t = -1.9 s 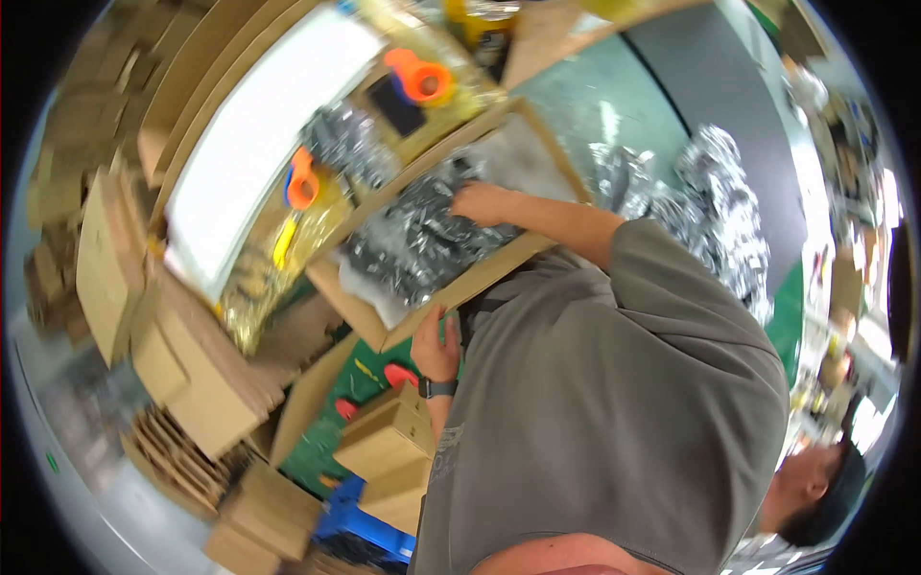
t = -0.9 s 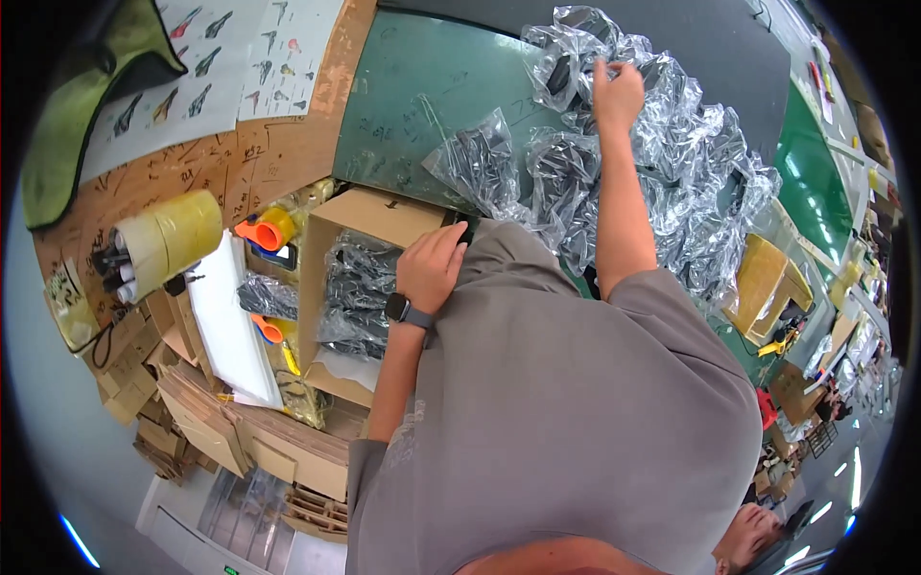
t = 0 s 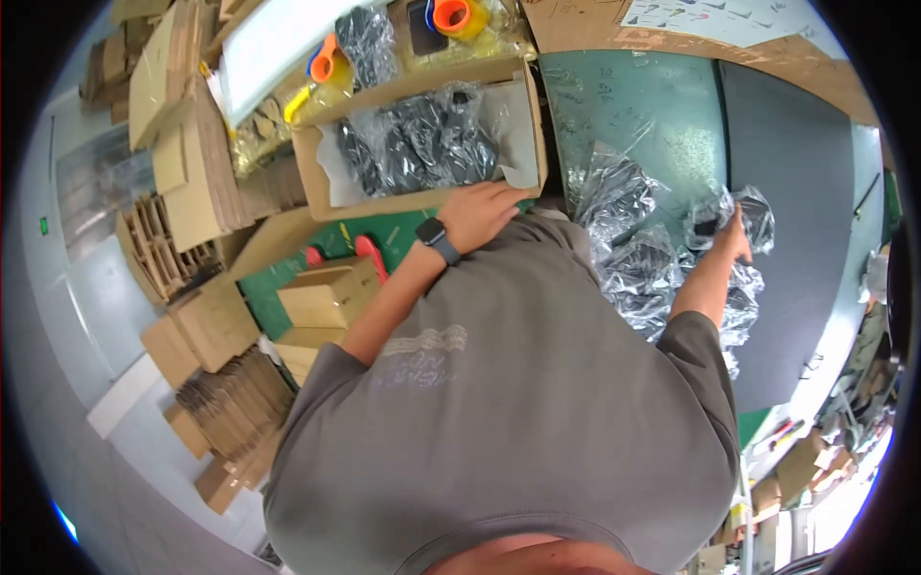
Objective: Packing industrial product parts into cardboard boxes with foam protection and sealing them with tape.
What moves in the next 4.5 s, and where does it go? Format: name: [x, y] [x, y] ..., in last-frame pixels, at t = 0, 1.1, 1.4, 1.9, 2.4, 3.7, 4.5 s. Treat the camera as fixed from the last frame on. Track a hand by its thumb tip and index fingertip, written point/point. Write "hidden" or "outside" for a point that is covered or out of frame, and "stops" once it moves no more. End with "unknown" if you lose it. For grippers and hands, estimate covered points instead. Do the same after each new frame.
black part in clear plastic bag: [728, 221] [500, 121] [488, 120] [477, 132] [442, 133] hidden hidden
white foam sheet: [281, 40] [281, 40] [281, 40] [280, 20] outside [389, 150] [397, 146]
left hand: [513, 211]/[525, 192] [382, 221]/[384, 203] [336, 176]/[337, 160] [291, 42]/[290, 26] [247, 21]/[250, 23] [351, 179]/[313, 144] [369, 153]/[332, 142]
right hand: [734, 212]/[744, 233] [492, 125]/[514, 124] [485, 127]/[508, 115] [455, 128]/[454, 102] [444, 213]/[462, 195] [484, 155]/[507, 102] [434, 148]/[472, 110]

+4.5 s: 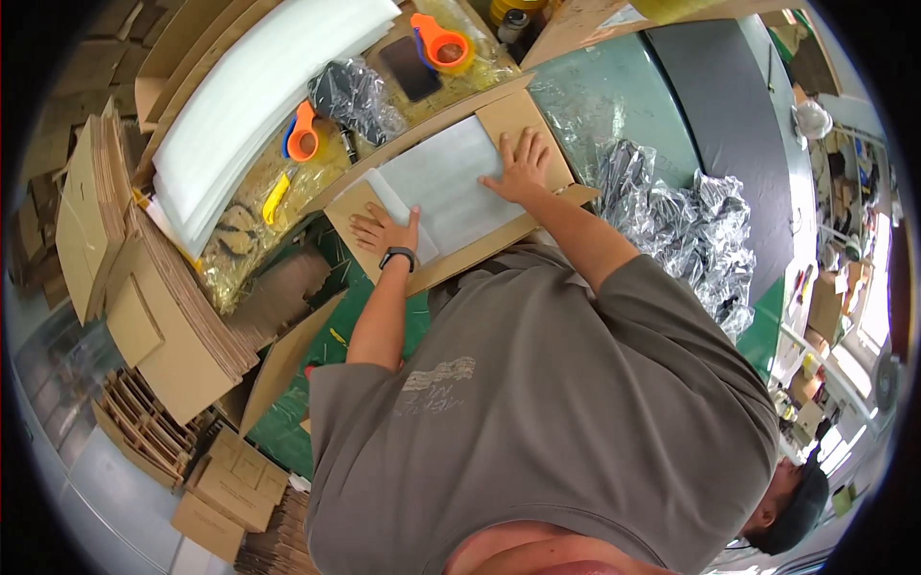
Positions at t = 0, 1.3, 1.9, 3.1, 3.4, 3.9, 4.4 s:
long cardboard box: [453, 187] [448, 178] [449, 185] [439, 237] [452, 218] [458, 208] [461, 205]
orange and blue dispenser with yellow tape roll: [443, 46] [443, 46] [443, 46] [431, 177] [506, 278] [524, 265] [549, 237]
left hand: [410, 201]/[361, 203] [403, 232]/[358, 214] [419, 211]/[390, 150] [446, 251]/[409, 202] [437, 239]/[403, 189] [429, 238]/[398, 195] [467, 240]/[433, 213]
right hand: [483, 176]/[508, 130] [473, 206]/[462, 163] [439, 123]/[447, 106] [403, 170]/[420, 160] [508, 291]/[512, 271] [512, 241]/[541, 215] [540, 231]/[552, 202]

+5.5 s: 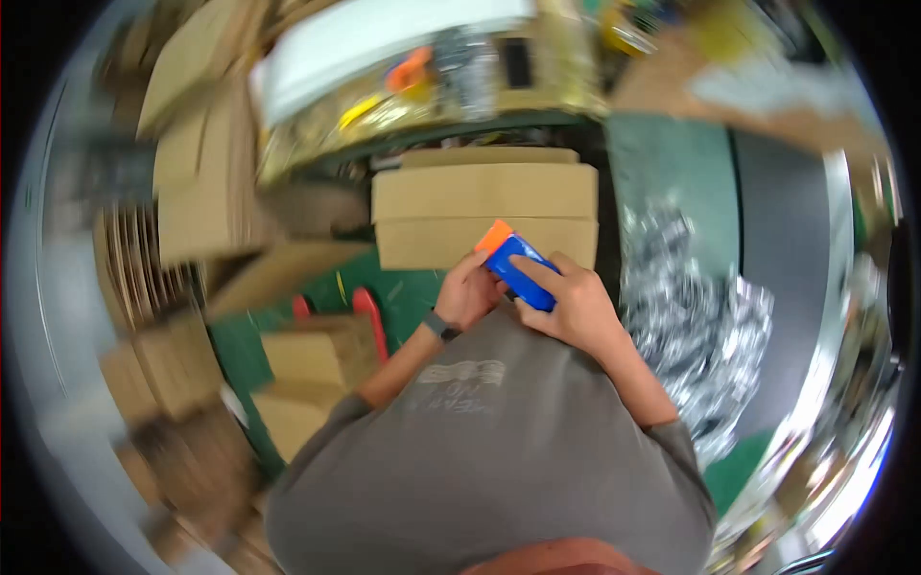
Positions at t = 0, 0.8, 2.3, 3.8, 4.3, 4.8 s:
long cardboard box: [485, 216] [473, 220] [470, 209] [475, 175] [494, 201] [503, 200]
orange and blue dispenser with yellow tape roll: [515, 264] [408, 223] [599, 216] [562, 61] stops
black marker pen: [440, 99] [440, 99] hidden [563, 215] [586, 214] [560, 194]
left hand: [485, 249]/[512, 236] [387, 217]/[391, 213] [519, 192]/[495, 170] [530, 213]/[516, 234] [551, 167]/[533, 143] [556, 177]/[537, 152]
right hand: [528, 304]/[520, 261] [416, 236]/[409, 219] [614, 229]/[606, 214] [554, 192]/[552, 209] [602, 206]/[589, 199] [580, 186]/[569, 184]

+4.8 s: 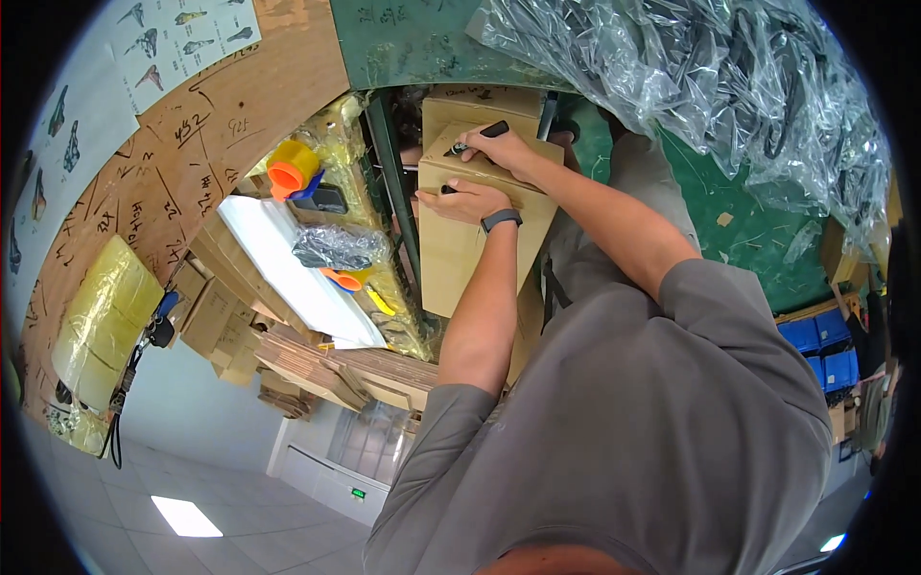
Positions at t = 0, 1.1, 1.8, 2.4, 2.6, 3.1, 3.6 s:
black marker pen: [479, 138] [495, 134] [497, 131] [506, 129] stops
right hand: [463, 135]/[461, 142] [480, 133]/[479, 140] [486, 129]/[488, 137] [490, 128]/[492, 134] stops

